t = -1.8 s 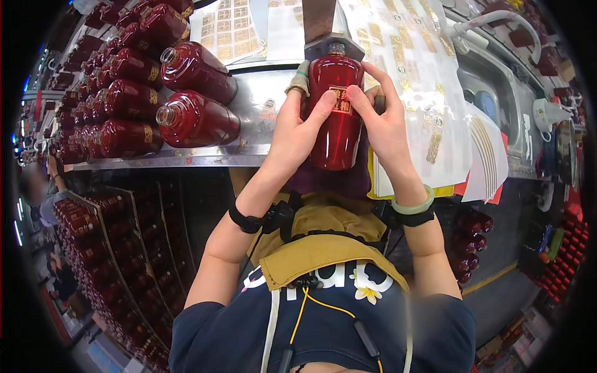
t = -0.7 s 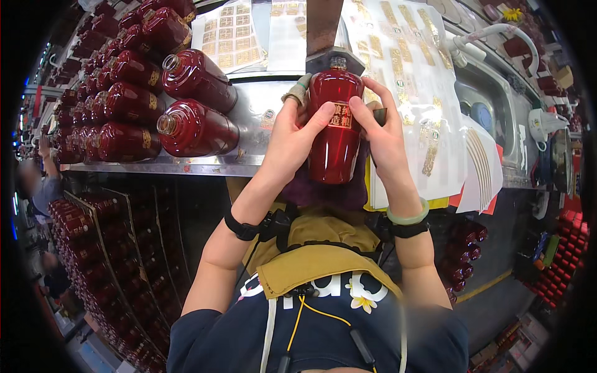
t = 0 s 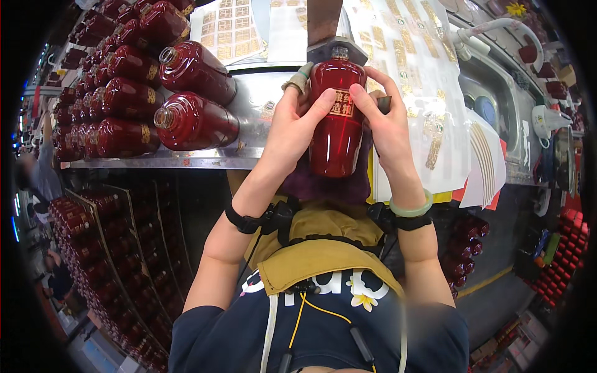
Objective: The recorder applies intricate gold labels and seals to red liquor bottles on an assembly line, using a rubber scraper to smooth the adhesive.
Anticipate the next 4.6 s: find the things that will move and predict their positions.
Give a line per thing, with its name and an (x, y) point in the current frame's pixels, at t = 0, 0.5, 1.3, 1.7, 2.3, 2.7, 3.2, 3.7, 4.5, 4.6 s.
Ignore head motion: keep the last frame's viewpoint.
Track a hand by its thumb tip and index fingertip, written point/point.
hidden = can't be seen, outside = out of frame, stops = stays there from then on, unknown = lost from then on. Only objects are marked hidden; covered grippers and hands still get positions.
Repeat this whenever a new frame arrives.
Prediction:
dark green rubber scraper: (383, 104) (385, 104) (378, 122) (354, 151) (354, 153) (385, 124) (380, 117) stops
left hand: (332, 92)/(314, 69) (334, 93)/(315, 69) (328, 96)/(308, 71) (339, 106)/(314, 71) (339, 105)/(314, 71) (320, 87)/(310, 65) (333, 91)/(314, 63) (333, 90)/(315, 64) (345, 116)/(305, 68) (345, 116)/(304, 68)
right hand: (350, 90)/(361, 74) (351, 90)/(361, 74) (382, 104)/(382, 87) (358, 132)/(359, 119) (356, 134)/(359, 121) (390, 103)/(381, 98) (348, 108)/(362, 110) (349, 109)/(362, 110) (354, 105)/(363, 106) (358, 102)/(364, 103)

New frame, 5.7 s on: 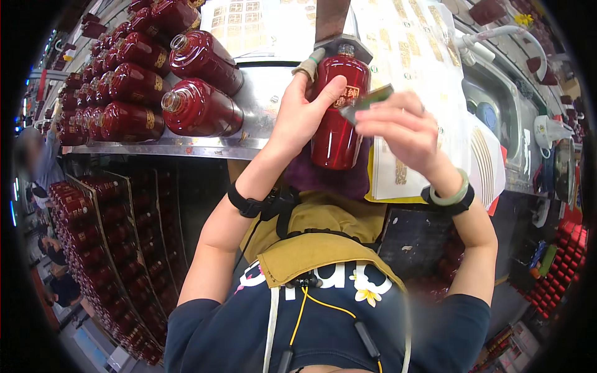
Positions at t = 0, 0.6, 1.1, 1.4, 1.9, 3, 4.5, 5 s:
red bottle with square gold label: (340, 112) (338, 112) (342, 111) (344, 111) (340, 112) (339, 111) (536, 169) (545, 155)
dark green rubber scraper: (366, 103) (324, 67) (396, 39) (406, 62) (378, 91) (391, 74) hidden hidden
left hand: (335, 73)/(326, 56) (299, 67)/(322, 61) (338, 95)/(322, 74) (357, 98)/(317, 63) (335, 82)/(322, 63) (324, 84)/(323, 66) (406, 128)/(417, 65) (313, 87)/(319, 56)
right hand: (375, 130)/(364, 125) (343, 75)/(336, 63) (393, 43)/(398, 30) (407, 59)/(406, 46) (352, 84)/(359, 68) (386, 84)/(383, 64) (541, 164)/(540, 162) (554, 153)/(555, 157)

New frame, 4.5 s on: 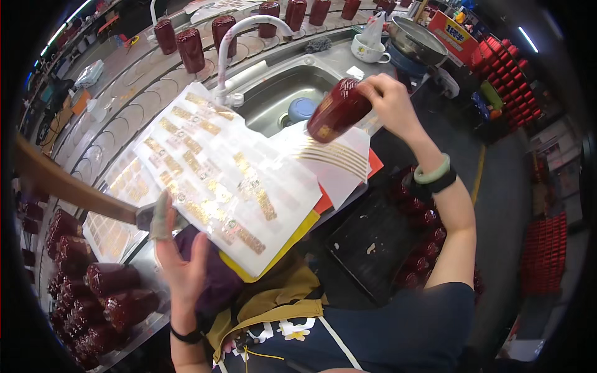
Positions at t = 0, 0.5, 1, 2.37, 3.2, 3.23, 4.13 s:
red bottle with square gold label: (340, 110) (382, 63) stops
glossy red liquor bottle: (131, 308) (131, 308) (131, 308) (173, 279) (171, 262) stops
glossy red liquor bottle: hidden hidden hidden hidden (88, 138) (88, 138) (191, 54)
left hand: (201, 236)/(163, 199) (158, 252)/(143, 232) (151, 252)/(138, 236) (157, 268)/(163, 252) (150, 206)/(150, 199) (152, 206)/(152, 201) (120, 261)/(90, 267)
right hand: (357, 88)/(359, 86) (390, 48)/(394, 48) (372, 72)/(371, 64) (196, 302)/(174, 245) (185, 269)/(181, 233) (185, 270)/(181, 233) (200, 43)/(202, 26)

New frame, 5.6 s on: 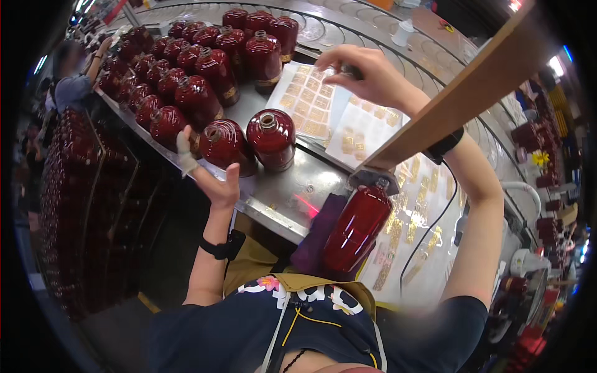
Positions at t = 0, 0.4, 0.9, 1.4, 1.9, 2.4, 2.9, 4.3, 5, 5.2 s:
dark green rubber scraper: (352, 71) (446, 204) (393, 280) (373, 273) (353, 266) (402, 221) (398, 217) (391, 237) (393, 231) (392, 230)
gold label with emblem and two characters: hidden hidden hidden hidden (358, 185) (366, 216) (367, 217) (363, 222) stops
left hand: (245, 165)/(187, 136) (342, 166)/(355, 148) (344, 175)/(352, 159) (339, 158)/(347, 154) (363, 191)/(372, 177) (368, 227)/(354, 181) (366, 231)/(359, 188) unknown
right hand: (327, 84)/(319, 66) (429, 196)/(435, 181) (376, 269)/(387, 258) (337, 263)/(376, 237) (336, 263)/(345, 242) (386, 205)/(395, 192) (378, 202)/(385, 193) (372, 221)/(388, 204) (379, 212)/(386, 203) (378, 214)/(388, 203)

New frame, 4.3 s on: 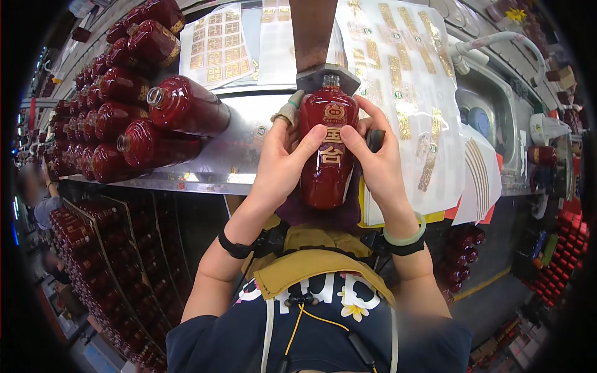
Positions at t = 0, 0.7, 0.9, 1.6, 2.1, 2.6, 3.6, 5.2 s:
dark green rubber scraper: (375, 139) (374, 130) (373, 130) (369, 79) (374, 138) (349, 104) (403, 138) (313, 204)
glossy red liquor bottle: (328, 148) (328, 147) (328, 149) (328, 148) (327, 147) (327, 145) (327, 144) (320, 139)
right hand: (340, 130)/(353, 101) (342, 116)/(351, 101) (344, 119)/(353, 101) (376, 75)/(369, 57) (339, 142)/(355, 104) (365, 109)/(356, 91) (405, 138)/(415, 127) (344, 201)/(336, 195)

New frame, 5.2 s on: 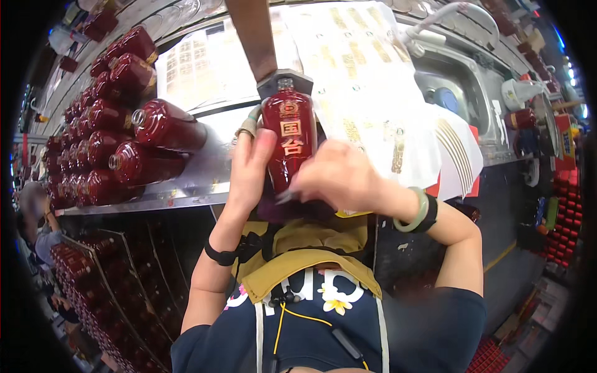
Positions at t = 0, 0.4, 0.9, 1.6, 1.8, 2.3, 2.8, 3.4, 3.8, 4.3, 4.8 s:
dark green rubber scraper: (287, 195) hidden hidden hidden hidden hidden (390, 108) (395, 120) hidden hidden hidden
ornate gold seal strip: (400, 133) (400, 133) (408, 100) (437, 71) (448, 63) (400, 136) (381, 132) (396, 127) (470, 109) (462, 84) (456, 69)
left hand: (263, 130)/(267, 109) (303, 142)/(279, 109) (299, 145)/(274, 112) (296, 143)/(251, 98) (336, 129)/(306, 61) (371, 99)/(365, 76) (333, 115)/(336, 72) (330, 122)/(325, 86) (286, 121)/(278, 79) (247, 128)/(235, 96) (287, 118)/(279, 75)
right hand: (317, 188)/(307, 183) (404, 102)/(418, 82) (407, 85)/(415, 90) (433, 64)/(434, 62) (446, 52)/(444, 51) (398, 66)/(386, 67) (358, 124)/(357, 66) (370, 131)/(371, 74) (434, 87)/(445, 60) (425, 85)/(423, 80) (440, 71)/(440, 53)

